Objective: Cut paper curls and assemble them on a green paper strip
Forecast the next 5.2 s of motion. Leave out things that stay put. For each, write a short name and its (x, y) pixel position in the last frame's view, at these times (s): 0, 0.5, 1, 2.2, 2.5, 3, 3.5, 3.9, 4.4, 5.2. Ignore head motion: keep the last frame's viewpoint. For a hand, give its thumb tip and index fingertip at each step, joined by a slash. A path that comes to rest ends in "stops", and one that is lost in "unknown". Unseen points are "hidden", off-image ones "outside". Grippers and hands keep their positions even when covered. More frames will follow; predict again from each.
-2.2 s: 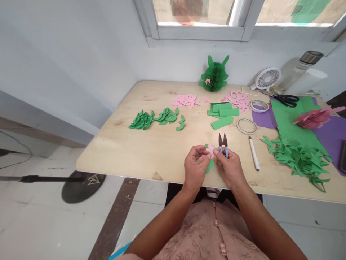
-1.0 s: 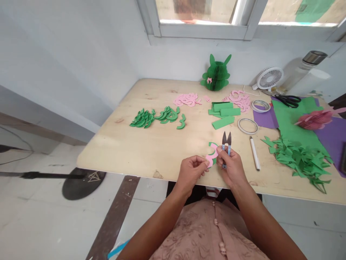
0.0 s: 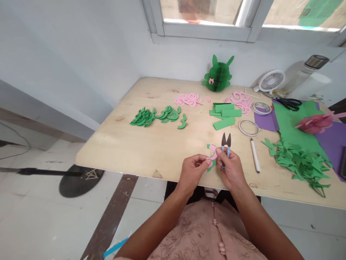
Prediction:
blue-handled thread snips: (226, 146) (226, 147) (226, 148) (227, 148) (225, 149) (225, 149) (224, 149) (224, 149) (221, 152) (221, 150)
left hand: (214, 161)/(213, 162) (214, 162)/(211, 165) (216, 163)/(212, 167) (214, 160)/(212, 158) (212, 154)/(211, 157) (212, 154)/(210, 157) (209, 153)/(209, 156) stops
right hand: (216, 149)/(219, 153) (216, 150)/(219, 155) (216, 151)/(219, 155) (216, 152)/(219, 157) (215, 153)/(217, 158) (215, 153)/(217, 158) (214, 153)/(217, 158) (213, 155)/(215, 156) (209, 157)/(215, 162) (212, 155)/(212, 158)

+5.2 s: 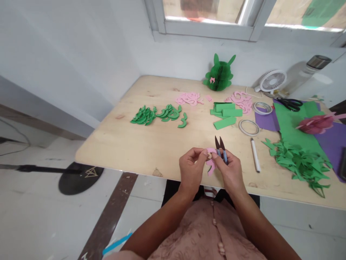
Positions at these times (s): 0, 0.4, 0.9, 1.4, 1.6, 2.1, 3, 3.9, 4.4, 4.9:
blue-handled thread snips: (221, 149) (223, 148) (224, 148) (224, 148) (224, 148) (224, 149) (224, 149) (224, 149) (220, 159) (219, 163)
right hand: (212, 154)/(213, 157) (214, 153)/(216, 158) (214, 153)/(217, 157) (214, 153)/(217, 157) (214, 153)/(217, 157) (214, 153)/(217, 156) (215, 153)/(217, 160) (214, 152)/(216, 160) (223, 157)/(213, 163) (221, 162)/(213, 168)

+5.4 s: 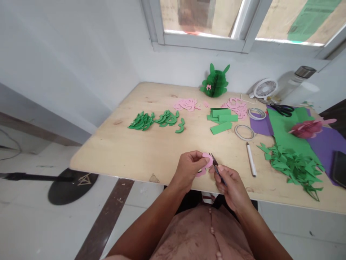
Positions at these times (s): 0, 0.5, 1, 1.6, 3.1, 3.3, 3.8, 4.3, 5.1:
blue-handled thread snips: (217, 168) (217, 167) (217, 167) (217, 168) (220, 169) (220, 169) (219, 169) (219, 168) (225, 164)
left hand: (212, 160)/(209, 162) (213, 160)/(210, 162) (213, 160)/(210, 163) (214, 161)/(210, 164) (214, 164)/(210, 166) (215, 164)/(210, 166) (215, 165)/(211, 166) (215, 166)/(211, 167) (218, 166)/(212, 167)
right hand: (218, 166)/(212, 173) (218, 166)/(213, 174) (219, 167)/(213, 175) (220, 167)/(213, 176) (223, 171)/(215, 178) (222, 170)/(214, 178) (222, 169)/(214, 178) (222, 169)/(214, 179) (227, 166)/(219, 173)

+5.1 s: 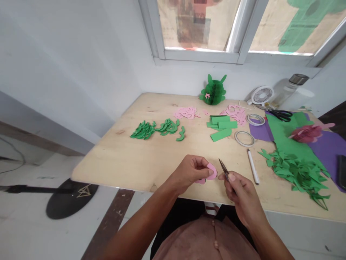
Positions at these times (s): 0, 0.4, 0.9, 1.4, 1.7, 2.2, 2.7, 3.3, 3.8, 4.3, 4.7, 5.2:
blue-handled thread snips: (225, 172) (225, 168) (226, 167) (226, 168) (226, 168) (226, 168) (224, 167) (224, 168) (221, 171) (218, 177) stops
left hand: (218, 174)/(212, 174) (220, 174)/(214, 175) (218, 170)/(213, 173) (217, 171)/(214, 173) (216, 171)/(214, 172) (216, 171)/(212, 174) (215, 170)/(213, 174) (215, 170)/(213, 173) (210, 166)/(208, 170) (212, 166)/(209, 171) stops
right hand: (228, 174)/(221, 181) (215, 175)/(218, 178) (215, 173)/(217, 176) (215, 173)/(218, 176) (215, 174)/(218, 176) (214, 175)/(218, 176) (214, 173)/(218, 175) (213, 174)/(217, 176) (221, 173)/(216, 178) (221, 176)/(214, 184) stops

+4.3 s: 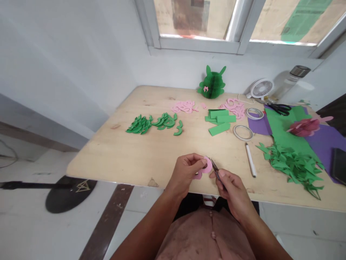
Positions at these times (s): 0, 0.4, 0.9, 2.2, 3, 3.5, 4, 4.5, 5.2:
blue-handled thread snips: (216, 170) (217, 170) (218, 170) (218, 169) (219, 168) (219, 168) (219, 168) (219, 167) (223, 167)
right hand: (219, 170)/(212, 178) (220, 170)/(212, 178) (220, 169)/(213, 179) (220, 169)/(214, 178) (221, 169)/(214, 178) (221, 169)/(215, 178) (221, 169)/(215, 178) (222, 169)/(215, 179) (225, 167)/(218, 175)

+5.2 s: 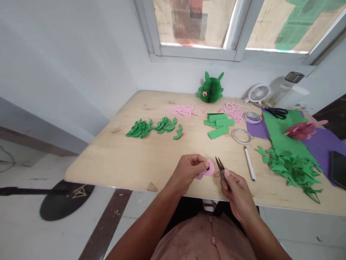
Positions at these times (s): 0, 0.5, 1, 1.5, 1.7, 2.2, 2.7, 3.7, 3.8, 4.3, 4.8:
pink paper curl with green backing: (209, 170) (209, 173) (209, 176) (209, 178) (208, 178) (208, 178) (208, 178) (206, 172) (205, 171) (208, 172) (206, 176)
left hand: (213, 163)/(210, 168) (215, 165)/(213, 170) (209, 173)/(210, 172) (209, 181)/(209, 176) (208, 180)/(208, 176) (208, 179)/(207, 178) (208, 178)/(207, 179) (204, 173)/(204, 176) (204, 172)/(203, 175) stops
right hand: (224, 170)/(217, 178) (212, 170)/(215, 174) (213, 172)/(217, 173) (213, 173)/(217, 173) (212, 173)/(217, 173) (213, 172)/(216, 172) (213, 171)/(216, 174) (213, 170)/(213, 170) (211, 172)/(211, 171) (208, 172)/(212, 177) (208, 174)/(211, 178)

